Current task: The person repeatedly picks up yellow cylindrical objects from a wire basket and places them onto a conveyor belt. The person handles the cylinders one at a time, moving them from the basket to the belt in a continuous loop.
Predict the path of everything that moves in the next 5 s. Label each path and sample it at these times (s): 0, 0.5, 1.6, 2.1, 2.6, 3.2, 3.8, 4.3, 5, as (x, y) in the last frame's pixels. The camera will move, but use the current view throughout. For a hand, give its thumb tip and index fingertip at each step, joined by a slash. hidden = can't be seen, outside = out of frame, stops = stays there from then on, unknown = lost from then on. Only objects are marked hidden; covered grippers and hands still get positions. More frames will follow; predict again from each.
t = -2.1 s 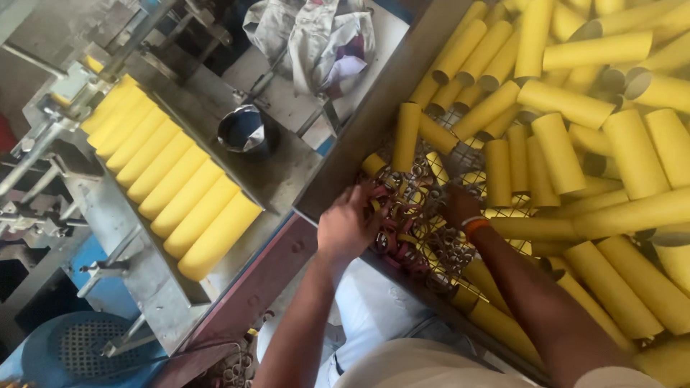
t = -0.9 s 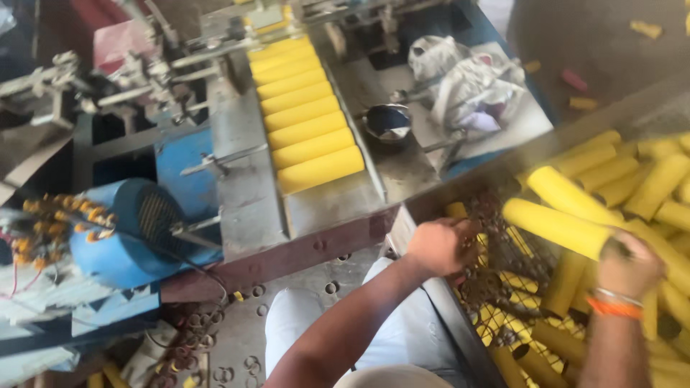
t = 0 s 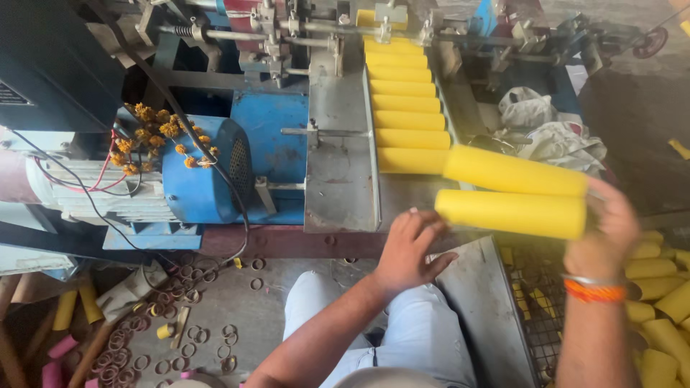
pair of yellow tubes: (513, 194) (437, 189) (419, 151) stops
pair of yellow tubes: hidden hidden hidden outside (598, 381) (424, 191) (425, 170) stops
left hand: (454, 254)/(447, 224) (415, 219)/(421, 181) (510, 297)/(507, 273) (533, 307)/(528, 289) (526, 334)/(541, 307) (419, 221)/(422, 178) (516, 285)/(530, 256) (544, 324)/(549, 308) (557, 332)/(561, 314)
right hand: (571, 196)/(587, 180) (509, 202)/(504, 191) (557, 341)/(570, 335) (561, 376)/(561, 353) (609, 386)/(624, 368) (447, 179)/(453, 165) outside/(504, 379) (556, 376)/(560, 361) (603, 345)/(598, 324)

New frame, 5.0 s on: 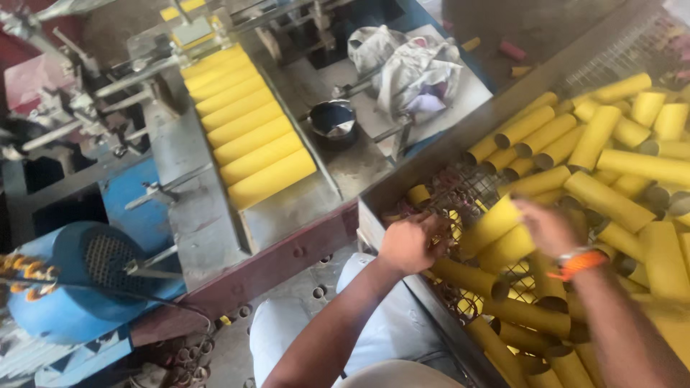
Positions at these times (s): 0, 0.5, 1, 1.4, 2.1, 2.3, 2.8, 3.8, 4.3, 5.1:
pair of yellow tubes: (502, 235) (336, 182) (292, 192) (234, 130) stops
pair of yellow tubes: hidden hidden hidden hidden (456, 304) (461, 309) (468, 197) (275, 186) (245, 163) (245, 163)
pair of yellow tubes: hidden hidden hidden hidden hidden hidden hidden hidden (498, 215) (505, 237)
left hand: (448, 241)/(445, 222) (354, 230)/(333, 188) (298, 225)/(284, 183) (345, 219)/(334, 187) (429, 237)/(420, 220) (436, 238)/(424, 219) (369, 240)/(369, 234) (295, 215)/(271, 173) (343, 208)/(329, 176) (423, 241)/(417, 219)
right hand: (520, 218)/(510, 201) (368, 164)/(368, 142) (315, 179)/(315, 169) (478, 244)/(483, 235) (433, 251)/(429, 244) (436, 270)/(429, 263) (514, 177)/(511, 165) (305, 163)/(304, 158) (460, 253)/(462, 249) (516, 249)/(529, 240)

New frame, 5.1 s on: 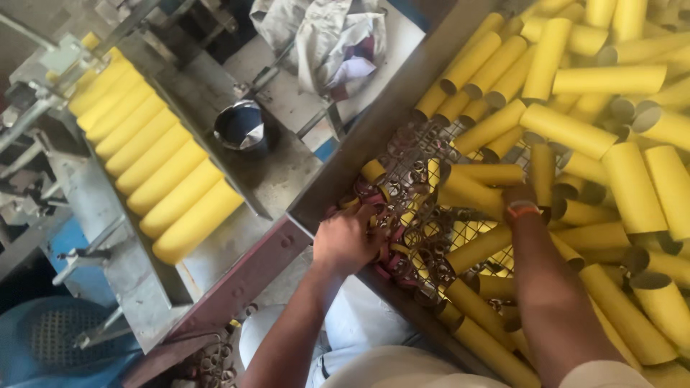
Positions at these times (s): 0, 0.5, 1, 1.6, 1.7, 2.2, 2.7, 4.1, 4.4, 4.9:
pair of yellow tubes: (480, 185) (454, 185) (276, 224) (187, 242) (202, 231) (154, 216) stops
pair of yellow tubes: hidden hidden hidden hidden hidden (453, 202) (445, 213) (194, 241) (167, 249) (166, 234)
left hand: (383, 232)/(373, 207) (373, 247)/(374, 235) (300, 312)/(283, 302) (239, 251)/(185, 205) (237, 244)/(201, 208) (345, 241)/(326, 196) (365, 241)/(362, 219) (230, 299)/(179, 287) (220, 262)/(178, 236) (236, 247)/(204, 221)
right hand: (494, 192)/(507, 179) (492, 165)/(494, 149) (341, 170)/(335, 134) (224, 197)/(217, 185) (265, 196)/(259, 177) (433, 252)/(435, 235) (467, 193)/(465, 179) (261, 168)/(251, 148) (203, 194)/(194, 181) (396, 202)/(391, 191)

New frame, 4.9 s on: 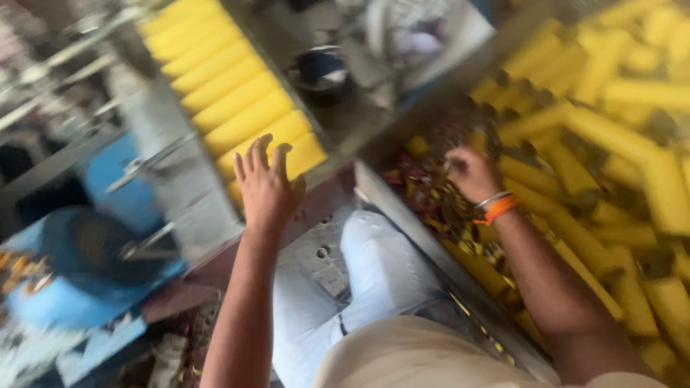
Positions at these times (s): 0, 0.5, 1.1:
yellow tube: hidden (453, 167) (545, 166)
left hand: (309, 178)/(288, 146) (422, 190)/(418, 167) (423, 191)/(416, 169)
right hand: (449, 169)/(446, 159) (453, 198)/(457, 173) (542, 195)/(539, 193)

